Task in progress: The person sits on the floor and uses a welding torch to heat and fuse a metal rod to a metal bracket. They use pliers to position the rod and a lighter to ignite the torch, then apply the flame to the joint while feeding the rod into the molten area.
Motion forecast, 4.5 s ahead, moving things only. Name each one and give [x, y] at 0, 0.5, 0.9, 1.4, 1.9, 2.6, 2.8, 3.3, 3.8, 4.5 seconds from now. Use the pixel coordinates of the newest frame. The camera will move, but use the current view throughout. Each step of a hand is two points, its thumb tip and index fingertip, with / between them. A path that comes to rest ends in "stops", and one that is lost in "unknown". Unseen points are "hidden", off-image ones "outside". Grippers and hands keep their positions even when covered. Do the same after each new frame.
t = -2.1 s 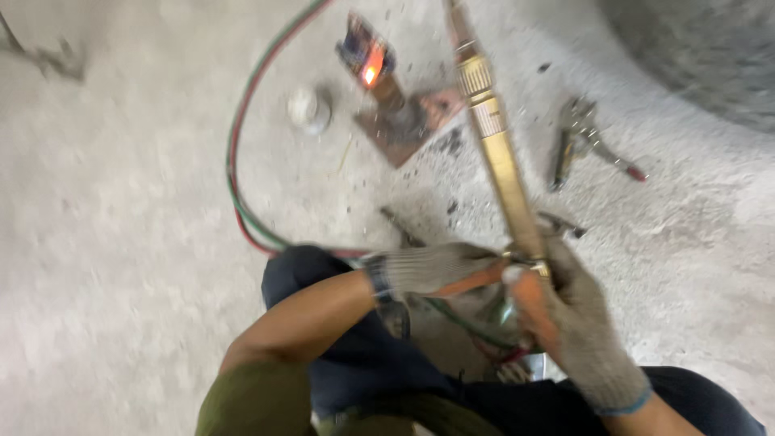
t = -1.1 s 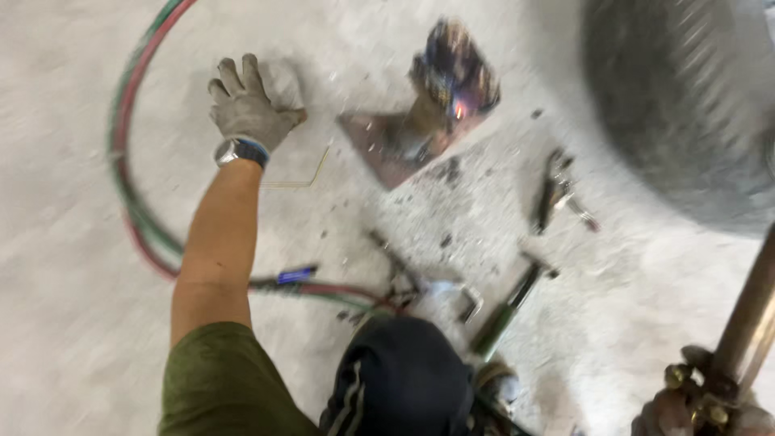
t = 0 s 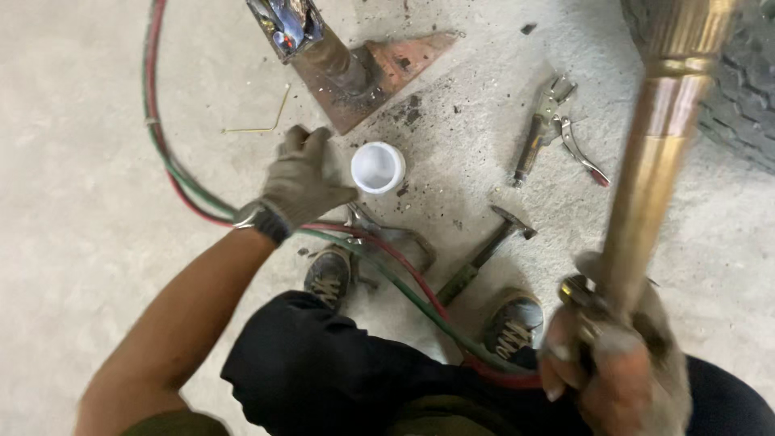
brass gas welding torch: [648, 176] [601, 146] [685, 272] [509, 219] [417, 186] [432, 184] [431, 181] [428, 186] [443, 199] [458, 191]
bent brass filler rod: [274, 128] [274, 128] [304, 133] [165, 116] outside [12, 46] [7, 53] [10, 59] [118, 77] [332, 189]
round translucent jar lid: [271, 161] [268, 173] [271, 205] stops
left hand: [354, 202]/[329, 134] [306, 193]/[268, 157] [288, 147]/[289, 138] [210, 160]/[212, 154] [126, 123]/[138, 125] [156, 121]/[170, 124] [152, 125]/[166, 129] [150, 128]/[165, 132] [205, 149]/[216, 150] [335, 213]/[336, 217]
right hand: [609, 326]/[581, 274] [588, 306]/[560, 258] [617, 352]/[620, 333] [516, 339]/[533, 301] [459, 303]/[470, 259] [469, 309]/[480, 259] [467, 307]/[476, 253] [465, 310]/[476, 277] [473, 322]/[480, 283] [481, 332]/[482, 286]

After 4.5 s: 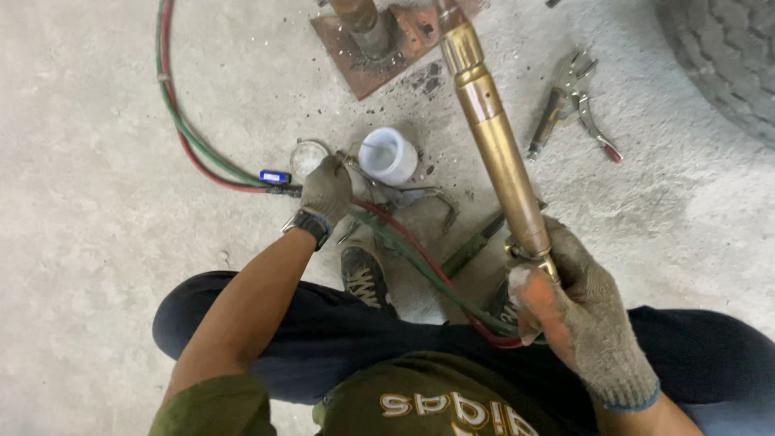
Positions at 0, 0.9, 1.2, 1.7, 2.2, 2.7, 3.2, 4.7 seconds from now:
brass gas welding torch: [496, 145] [469, 146] [449, 145] [445, 143] [442, 146] [439, 147] stops
bent brass filler rod: [352, 148] [180, 34] [194, 66] [205, 59] [201, 51] [202, 53] [203, 57] [197, 52]
left hand: [344, 175]/[344, 180] [195, 110]/[202, 100] [200, 103]/[205, 85] [202, 88]/[210, 85] [197, 88]/[202, 86] [196, 87]/[199, 78] [200, 89]/[200, 77] [191, 85]/[197, 78]
right hand: [518, 276]/[513, 237] [492, 259]/[497, 226] [469, 248]/[483, 225] [463, 245]/[474, 222] [461, 249]/[473, 233] [457, 246]/[471, 232] [458, 253]/[473, 239] [458, 253]/[471, 243]

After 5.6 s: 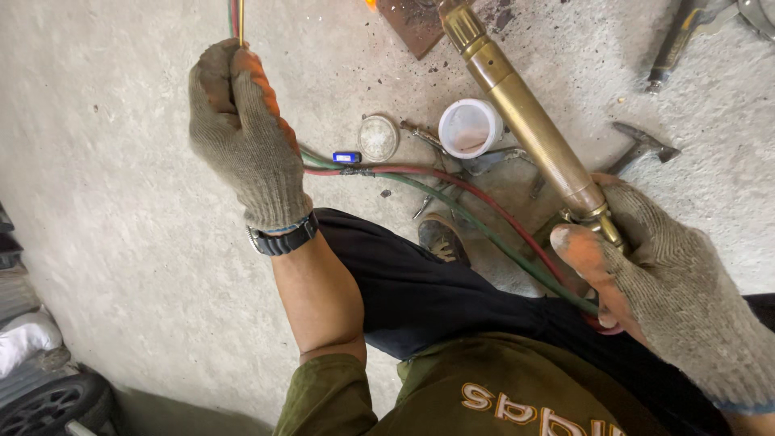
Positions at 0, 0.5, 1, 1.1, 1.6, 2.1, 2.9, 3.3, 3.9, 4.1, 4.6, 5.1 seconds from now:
brass gas welding torch: [516, 107] [518, 107] [518, 108] [517, 105] [517, 103] [537, 95] [553, 79] [546, 76] [538, 88] [530, 87] stops
left hand: [238, 56]/[246, 47] [243, 58]/[249, 46] [241, 54]/[249, 44] [244, 57]/[252, 48] [238, 59]/[242, 46] [241, 49]/[258, 50] [266, 53]/[288, 82] [265, 48]/[285, 85] [247, 42]/[269, 84] [243, 49]/[263, 70] [236, 47]/[238, 36] [231, 56]/[237, 44]
right hand: [557, 234]/[581, 206] [556, 237]/[582, 212] [555, 232]/[574, 203] [552, 230]/[573, 202] [554, 230]/[574, 197] [577, 228]/[579, 201] [590, 211]/[590, 179] [579, 206]/[583, 184] [574, 211]/[582, 193] [565, 210]/[576, 183] [560, 213]/[572, 184] [567, 217]/[581, 167]

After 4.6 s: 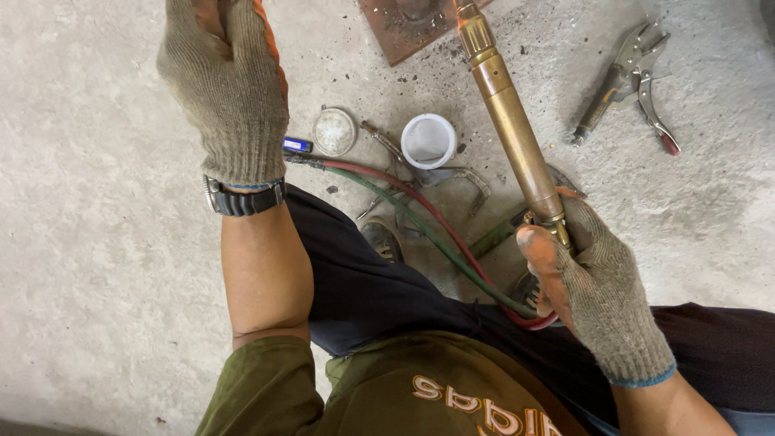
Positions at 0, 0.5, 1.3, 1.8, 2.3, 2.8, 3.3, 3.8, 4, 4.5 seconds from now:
brass gas welding torch: [506, 114] [507, 112] [490, 110] [496, 118] [493, 127] [487, 133] [490, 126] [500, 129] [509, 124] [504, 124]
left hand: outside [218, 4]/outside outside [210, 3]/outside [210, 4]/outside [210, 1]/outside [214, 4]/outside outside outside outside/[220, 2]
right hand: [523, 230]/[528, 208] [524, 235]/[535, 194] [508, 231]/[523, 206] [504, 244]/[527, 210] [501, 244]/[523, 217] [499, 249]/[520, 241] [507, 250]/[525, 229] [524, 244]/[520, 239] [531, 242]/[523, 235] [527, 239]/[519, 222]

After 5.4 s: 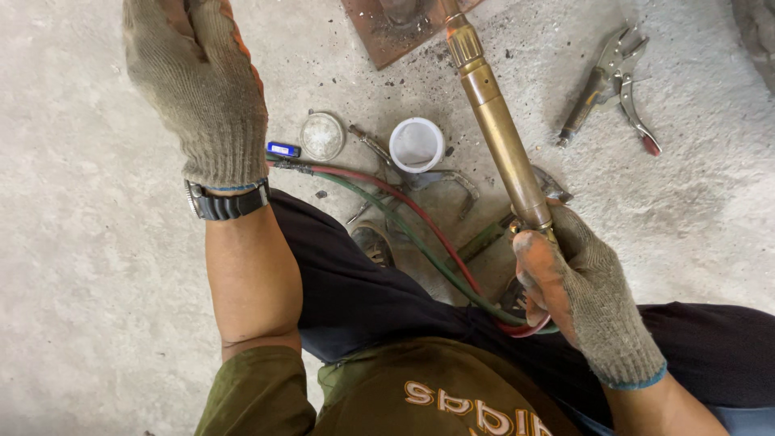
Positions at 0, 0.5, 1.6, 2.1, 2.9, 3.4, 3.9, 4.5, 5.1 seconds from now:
brass gas welding torch: [494, 121] [493, 123] [500, 129] [479, 160] [473, 166] [474, 161] [475, 158] stops
left hand: outside outside/[208, 2] outside [195, 34]/[196, 23] [202, 30]/[206, 26] [206, 25]/[214, 26] [202, 20]/[207, 20] [200, 23]/[204, 21] [203, 7]/outside
right hand: [518, 239]/[511, 228] [519, 240]/[510, 228] [529, 264]/[525, 235] [502, 276]/[503, 257] [496, 278]/[497, 261] [495, 273]/[495, 252] [495, 268]/[497, 247] [489, 272]/[495, 251] [496, 278]/[500, 265]

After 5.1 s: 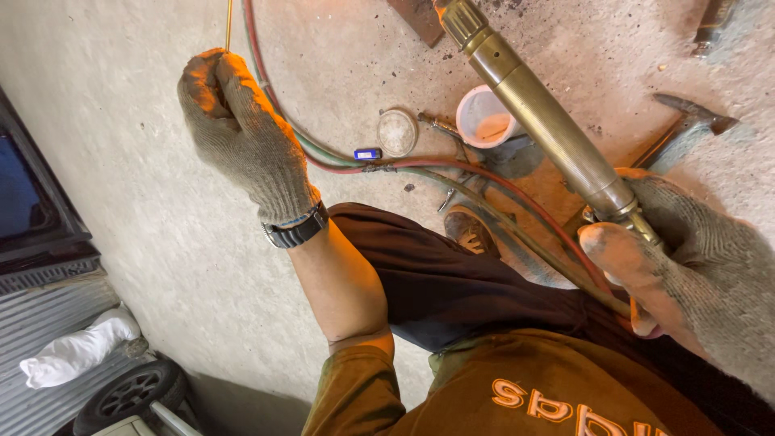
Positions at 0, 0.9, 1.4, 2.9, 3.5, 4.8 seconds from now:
bent brass filler rod: [229, 19] [223, 22] [222, 23] [221, 28] [221, 31] [215, 30]
left hand: [222, 64]/[221, 57] [216, 64]/[221, 56] [215, 63]/[223, 56] [212, 60]/[225, 59] [212, 62]/[222, 60] [203, 63]/[219, 62]
right hand: [591, 239]/[599, 220] [589, 231]/[599, 195] [585, 231]/[597, 195] [570, 222]/[586, 210] stops

